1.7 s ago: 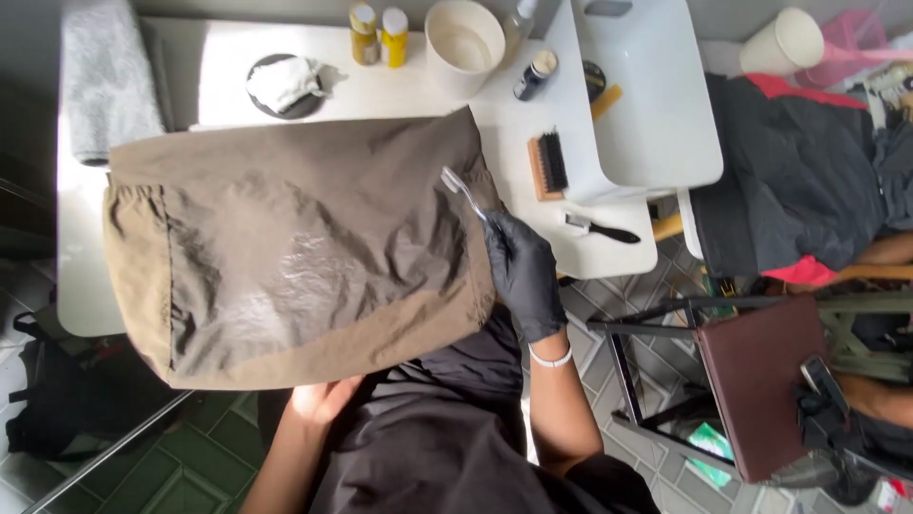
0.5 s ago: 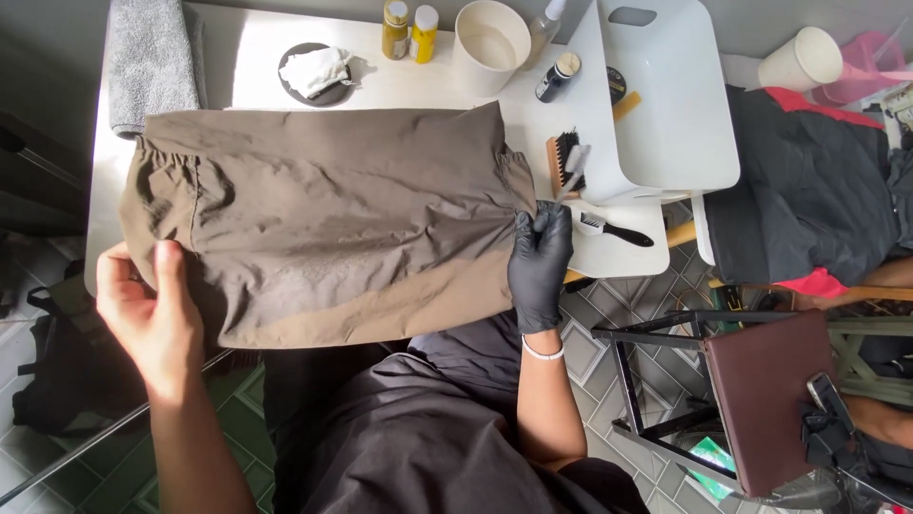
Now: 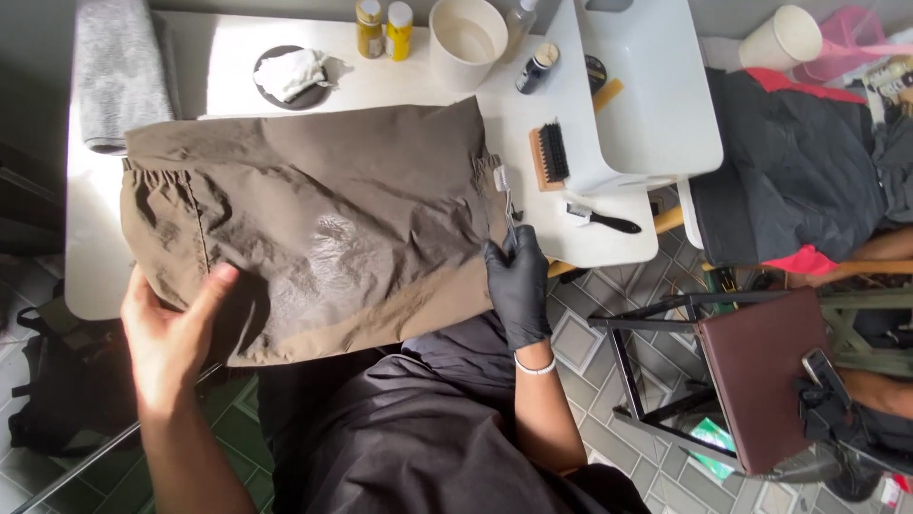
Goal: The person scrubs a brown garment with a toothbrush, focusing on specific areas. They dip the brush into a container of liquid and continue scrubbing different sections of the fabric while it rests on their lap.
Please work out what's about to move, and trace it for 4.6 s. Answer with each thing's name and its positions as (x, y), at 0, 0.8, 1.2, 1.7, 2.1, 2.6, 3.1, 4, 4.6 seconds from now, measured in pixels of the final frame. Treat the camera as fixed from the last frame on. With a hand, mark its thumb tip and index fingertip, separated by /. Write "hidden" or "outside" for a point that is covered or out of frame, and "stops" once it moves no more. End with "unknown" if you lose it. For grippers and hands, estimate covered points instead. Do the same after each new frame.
brown garment: (314, 236) (320, 235) (322, 229) (315, 211) (399, 269) (328, 134) (363, 172) (376, 302) (380, 324)
clear-handled toothbrush: (508, 204) (504, 197) (523, 200) (556, 259) (586, 294) (550, 221) outside (577, 245) (587, 299)
left hand: (225, 269)/(180, 244) (231, 283)/(200, 253) (213, 265)/(118, 233) (466, 288)/(513, 237) (534, 240)/(521, 196) unknown
right hand: (489, 244)/(510, 253) (480, 225)/(501, 240) (491, 232)/(515, 253) (491, 275)/(510, 278) (490, 303)/(544, 280) (461, 269)/(496, 239) (758, 152)/(798, 153) (503, 306)/(562, 245) (528, 299)/(553, 302)

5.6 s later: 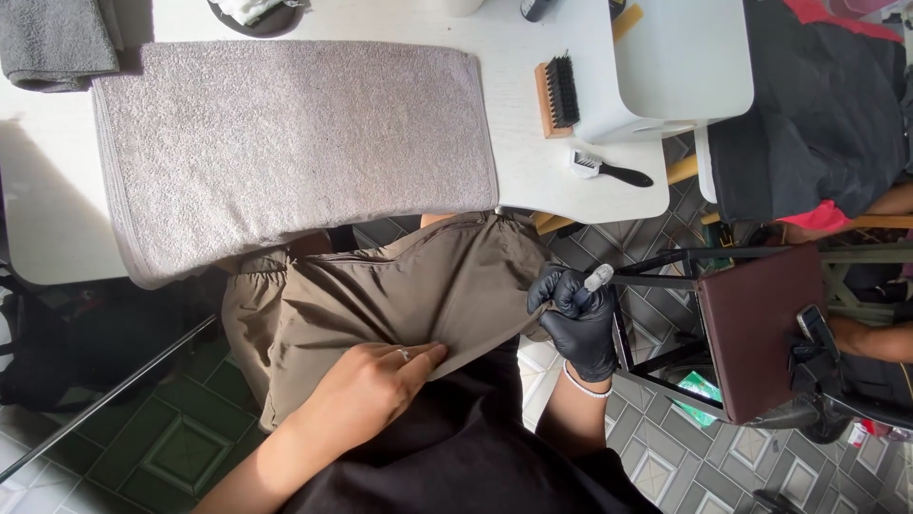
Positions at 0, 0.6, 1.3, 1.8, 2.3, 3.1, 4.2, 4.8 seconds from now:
brown garment: (392, 303) (405, 317) (399, 314) (381, 308) (346, 213) (352, 210) (350, 200) (349, 190)
clear-handled toothbrush: (588, 288) (550, 322) (561, 301) (584, 121) (488, 38) (478, 56) (434, 46) (445, 68)
left hand: (419, 375)/(441, 344) (360, 328)/(285, 274) (332, 338)/(334, 319) (192, 262)/(197, 299) (236, 143)/(206, 103) (196, 88)/(184, 90) (187, 90)/(178, 73) (326, 184)/(297, 72)
right hand: (542, 308)/(571, 314) (543, 350)/(558, 341) (535, 342)/(551, 335) (566, 177)/(609, 193) (479, 78)/(491, 71) (464, 103)/(493, 95) (418, 76)/(463, 71) (443, 82)/(458, 65)

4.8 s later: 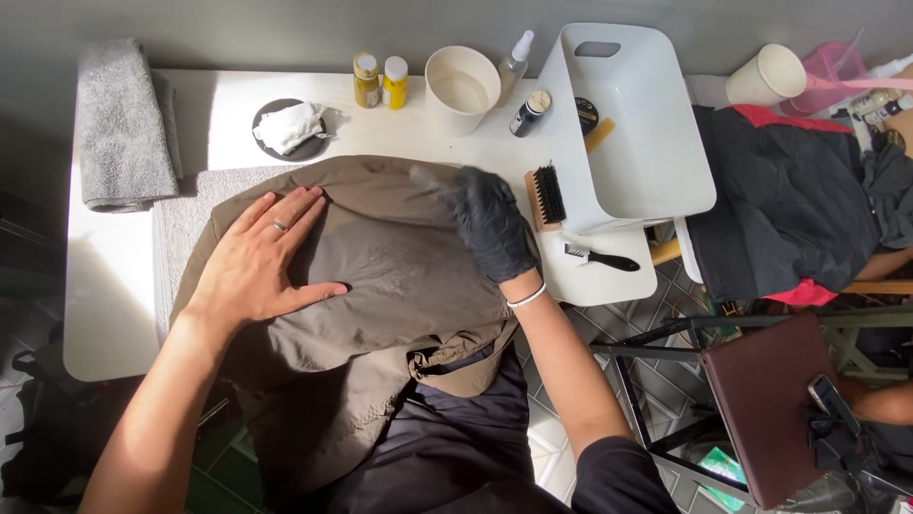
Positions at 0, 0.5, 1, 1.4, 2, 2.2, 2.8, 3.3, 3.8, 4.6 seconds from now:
brown garment: (364, 293) (366, 302) (349, 310) (364, 312) (362, 305) (367, 306) (372, 306) (363, 310) (355, 317) (346, 322)
clear-handled toothbrush: (447, 187) (462, 159) (475, 164) (431, 193) (436, 144) (472, 93) (474, 96) (385, 115) (263, 256) (253, 268)
left hand: (344, 290)/(324, 200) (323, 285)/(288, 195) (436, 322)/(413, 219) (373, 275)/(352, 215) (238, 230)/(217, 205) (234, 222)/(221, 221) (223, 229)/(217, 220) (211, 227)/(219, 220) (211, 223)/(206, 214) (204, 224)/(197, 214)
right hand: (445, 199)/(458, 184) (467, 177)/(481, 168) (481, 179)/(495, 167) (449, 205)/(458, 201) (447, 154)/(456, 149) (478, 119)/(479, 101) (471, 93)/(476, 104) (409, 123)/(397, 121) (288, 251)/(277, 242) (278, 254)/(266, 247)

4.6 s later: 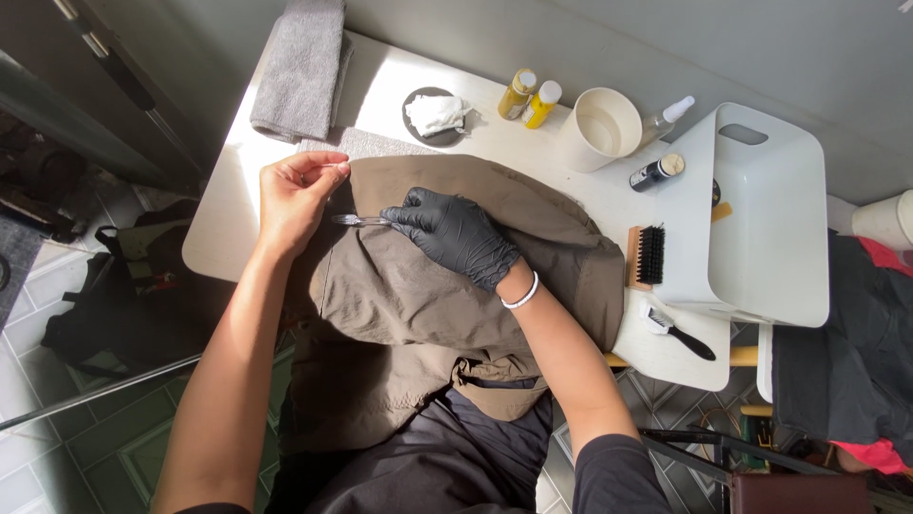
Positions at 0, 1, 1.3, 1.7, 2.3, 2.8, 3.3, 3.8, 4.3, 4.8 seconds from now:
brown garment: (428, 300) (430, 301) (431, 301) (431, 303) (448, 295) stops
clear-handled toothbrush: (374, 220) (390, 222) (394, 206) (404, 207) (415, 207) (413, 206) (410, 221) (410, 216) (411, 211) (413, 209)
right hand: (399, 215)/(391, 206) (411, 217)/(403, 211) (414, 214)/(407, 209) (423, 213)/(416, 207) (447, 216)/(429, 205) (445, 222)/(427, 208) stops

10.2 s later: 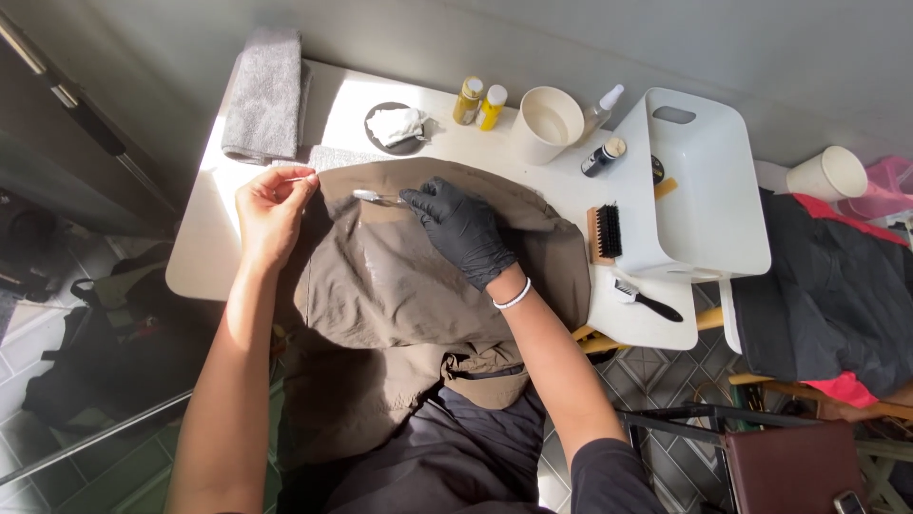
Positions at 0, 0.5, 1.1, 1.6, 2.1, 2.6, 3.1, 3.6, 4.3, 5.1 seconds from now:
clear-handled toothbrush: (394, 201) (398, 233) (406, 230) (413, 202) (400, 218) (361, 197) (357, 206) (353, 197) (352, 200) (367, 211)
right hand: (413, 219)/(405, 216) (417, 221)/(409, 220) (423, 220)/(412, 217) (430, 215)/(420, 211) (413, 211)/(404, 207) (386, 206)/(378, 204) (380, 202)/(367, 196) (379, 205)/(362, 198) (386, 206)/(363, 198) (397, 205)/(380, 199)

